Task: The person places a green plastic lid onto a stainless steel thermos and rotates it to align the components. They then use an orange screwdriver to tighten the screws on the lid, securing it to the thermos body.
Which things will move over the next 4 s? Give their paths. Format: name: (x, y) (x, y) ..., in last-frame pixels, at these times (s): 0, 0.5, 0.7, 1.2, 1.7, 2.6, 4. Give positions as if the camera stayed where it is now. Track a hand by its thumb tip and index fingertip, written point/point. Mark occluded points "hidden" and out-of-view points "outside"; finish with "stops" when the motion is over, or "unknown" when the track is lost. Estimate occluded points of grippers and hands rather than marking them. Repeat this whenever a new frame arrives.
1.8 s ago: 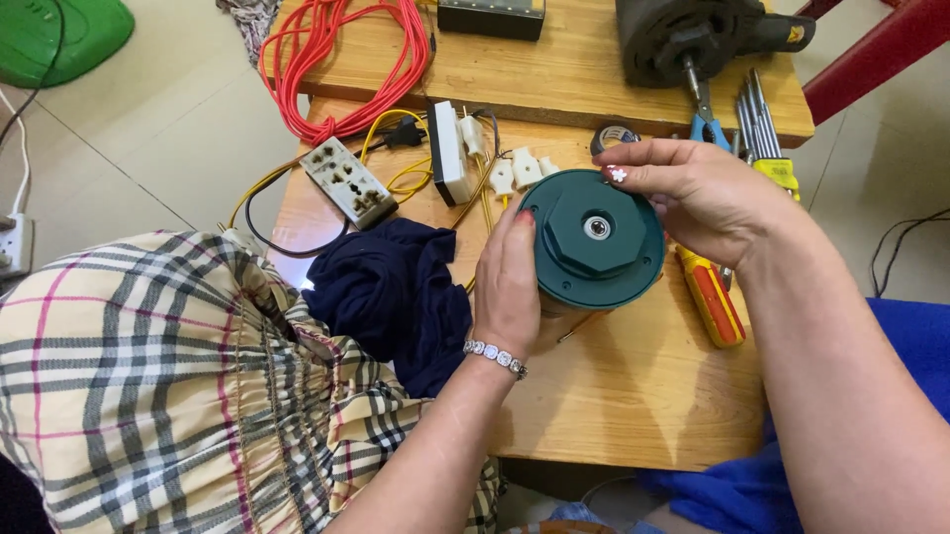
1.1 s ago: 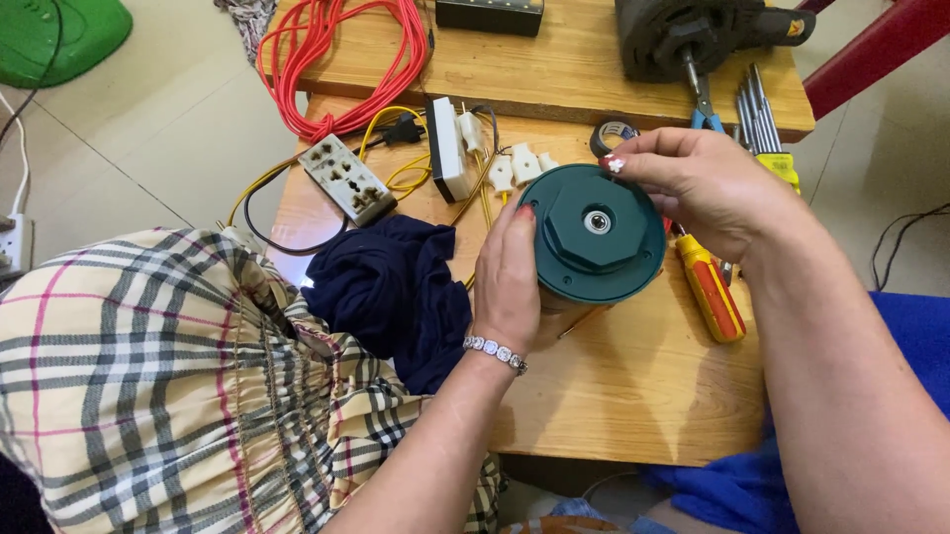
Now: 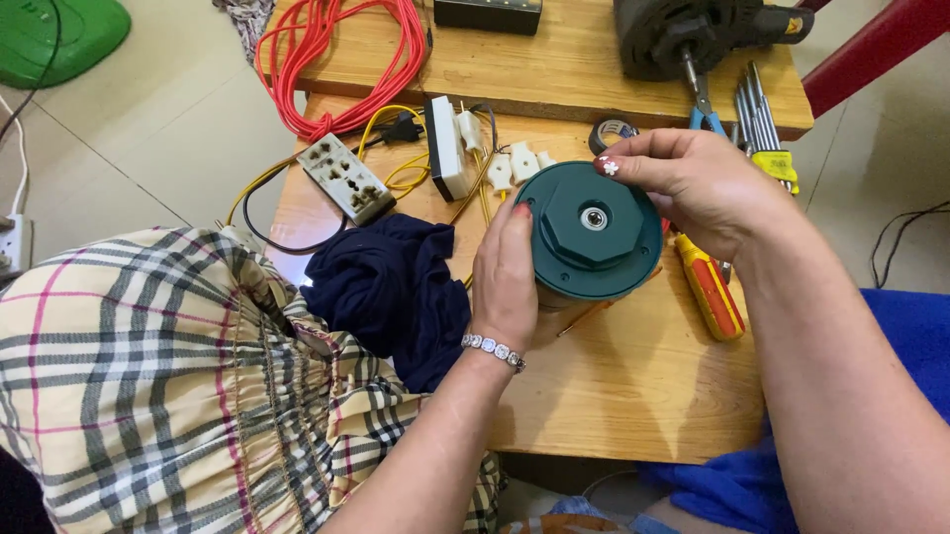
left hand: (518, 215)/(538, 195) (516, 214)/(529, 194) (516, 214)/(535, 193) (516, 216)/(528, 191) (515, 219)/(513, 168) (524, 221)/(520, 162) (524, 227)/(527, 180)
right hand: (614, 168)/(609, 159) (610, 169)/(606, 162) (611, 166)/(607, 161) (632, 135)/(615, 157) (630, 195)/(630, 189) (620, 191)/(616, 191) (662, 166)/(645, 155)

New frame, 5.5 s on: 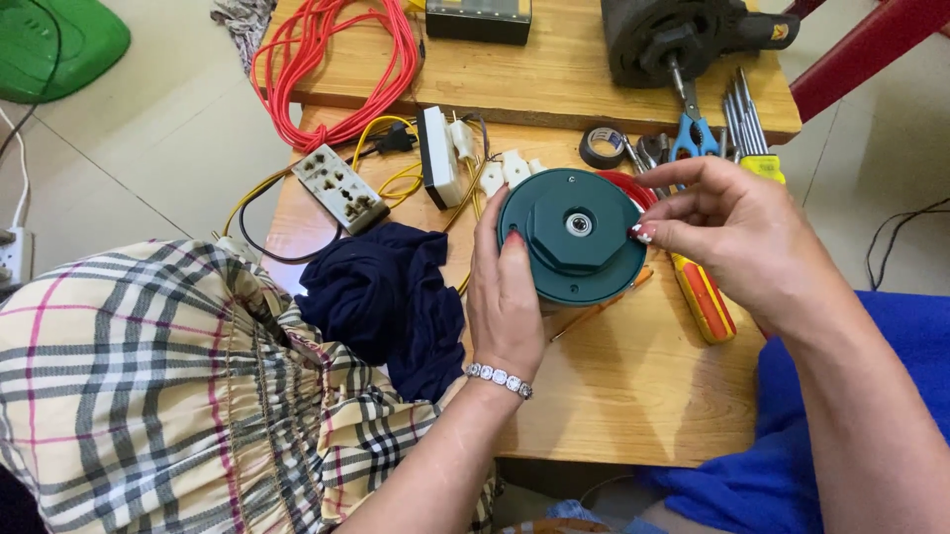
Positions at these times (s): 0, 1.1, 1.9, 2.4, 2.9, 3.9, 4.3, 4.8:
small silver screw: (572, 178) (564, 174) (565, 175) (536, 187) (523, 197) hidden hidden hidden
small silver screw: (632, 231) (632, 225) (633, 220) (617, 190) (604, 183) (597, 181) stops
left hand: (512, 243)/(507, 191) (510, 243)/(502, 193) (522, 245)/(500, 193) (482, 213)/(506, 223) (503, 208)/(518, 178) (511, 188)/(526, 170) stops
right hand: (651, 234)/(640, 182) (658, 219)/(639, 190) (648, 218)/(634, 197) (630, 190)/(615, 178) (611, 179)/(607, 171) stops

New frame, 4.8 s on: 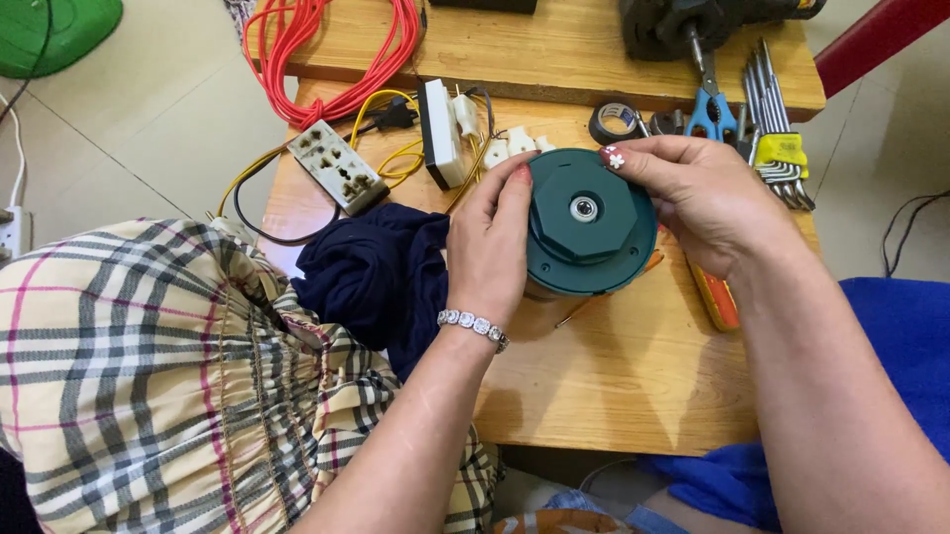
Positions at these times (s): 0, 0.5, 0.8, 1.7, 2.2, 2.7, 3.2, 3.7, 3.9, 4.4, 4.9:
small silver screw: (604, 162) (602, 160) (604, 159) (602, 158) (600, 159) (599, 157) (593, 154) (582, 145) stops
left hand: (522, 177)/(534, 160) (518, 178)/(529, 160) (515, 174)/(530, 159) (516, 176)/(528, 160) (515, 176)/(527, 161) (514, 176)/(529, 161) (509, 174)/(521, 159) (503, 177)/(509, 152) (506, 176)/(512, 154) (506, 178)/(511, 156) (508, 184)/(513, 150)
right hand: (619, 158)/(608, 157) (615, 160)/(606, 155) (616, 157)/(606, 154) (612, 155)/(603, 151) (611, 155)/(600, 143) (610, 149)/(598, 146) (644, 144)/(634, 154) (621, 222)/(614, 216) (626, 212)/(616, 202) (634, 188)/(634, 165) (661, 185)/(650, 178)

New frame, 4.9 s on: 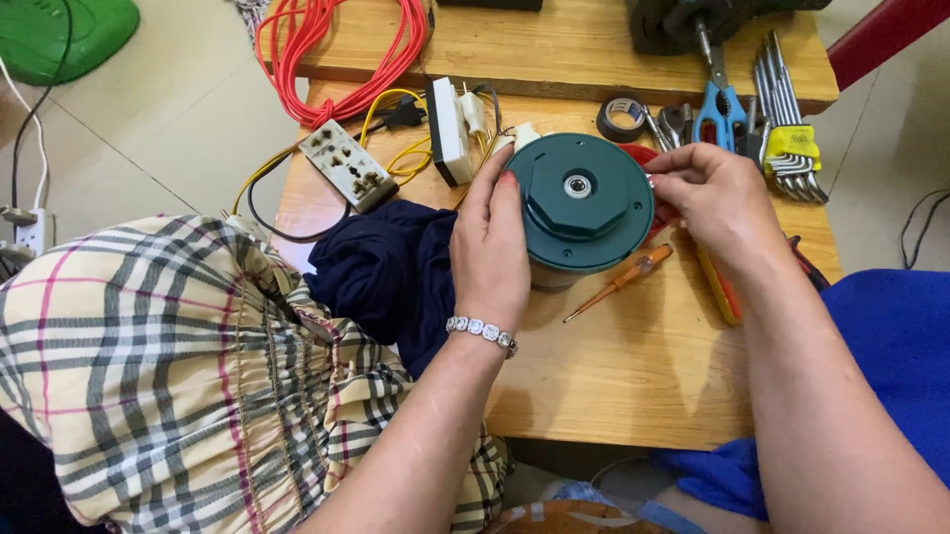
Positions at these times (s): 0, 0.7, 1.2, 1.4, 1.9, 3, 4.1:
steel thermos with green lid: (577, 208) (572, 213) (577, 211) (574, 207) (556, 198) (585, 216) (583, 211)
small silver screw: (650, 179) (648, 189) (635, 186) (634, 173) (617, 153) (646, 210) (641, 213)
left hand: (506, 182)/(512, 150) (505, 188)/(511, 154) (506, 178)/(519, 153) (505, 168)/(519, 150) (496, 143)/(504, 139) (518, 180)/(526, 159) (519, 177)/(533, 153)
right hand: (658, 182)/(648, 175) (672, 198)/(663, 180) (652, 186)/(645, 176) (651, 175)/(646, 166) (627, 156)/(631, 144) (663, 213)/(657, 203) (659, 216)/(653, 209)

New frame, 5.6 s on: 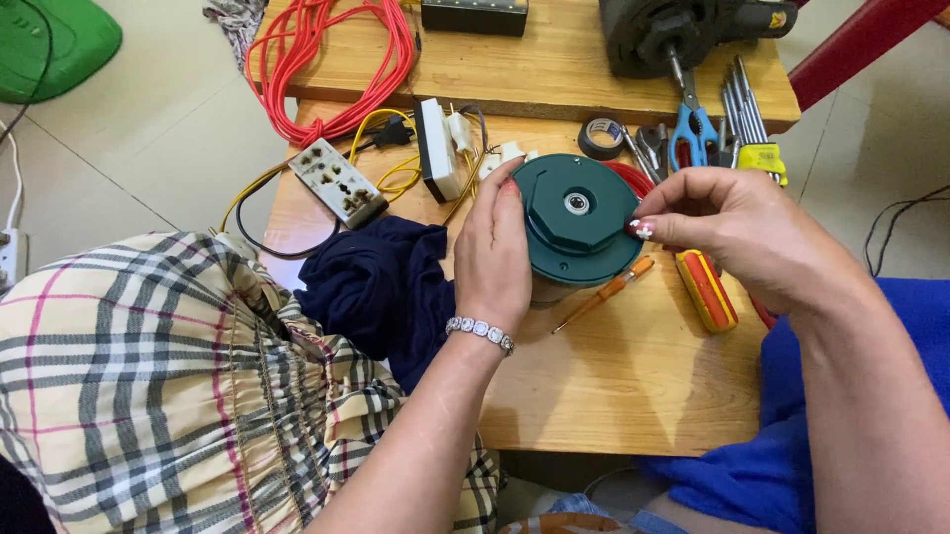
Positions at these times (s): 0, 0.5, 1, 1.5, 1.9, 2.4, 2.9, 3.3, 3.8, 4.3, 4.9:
right hand: (645, 232)/(639, 222) (645, 230)/(643, 221) (646, 233)/(645, 217) (656, 229)/(647, 217) (647, 216)/(646, 216) (646, 218)/(647, 220) (644, 217)/(643, 220) (646, 214)/(642, 218) (641, 213)/(641, 222) (645, 217)/(643, 220) (656, 195)/(641, 218)

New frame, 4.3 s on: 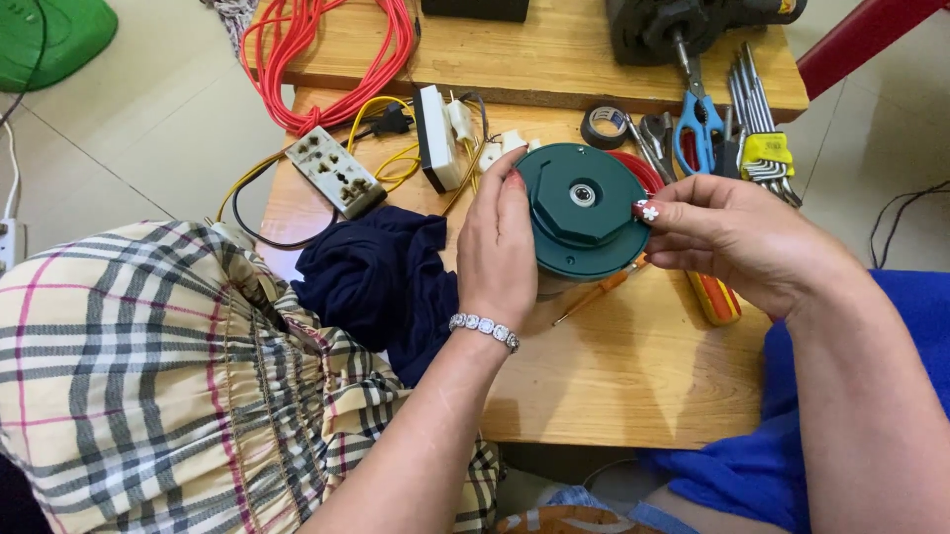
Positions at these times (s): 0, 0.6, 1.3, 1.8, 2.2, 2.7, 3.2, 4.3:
small silver screw: (582, 150) (577, 148) (555, 150) (561, 148) stops
small silver screw: (637, 215) (635, 214) (626, 199) (632, 199) stops
left hand: (512, 182)/(526, 154) (507, 182)/(521, 152) (499, 197)/(504, 167) (504, 197)/(512, 161) (504, 188)/(518, 145) stops
right hand: (652, 207)/(650, 211) (664, 186)/(648, 208) (637, 262)/(612, 171) (667, 204)/(658, 202) (637, 221)/(628, 213) (640, 208)/(629, 202) (624, 207)/(615, 206) (617, 220)/(613, 206)

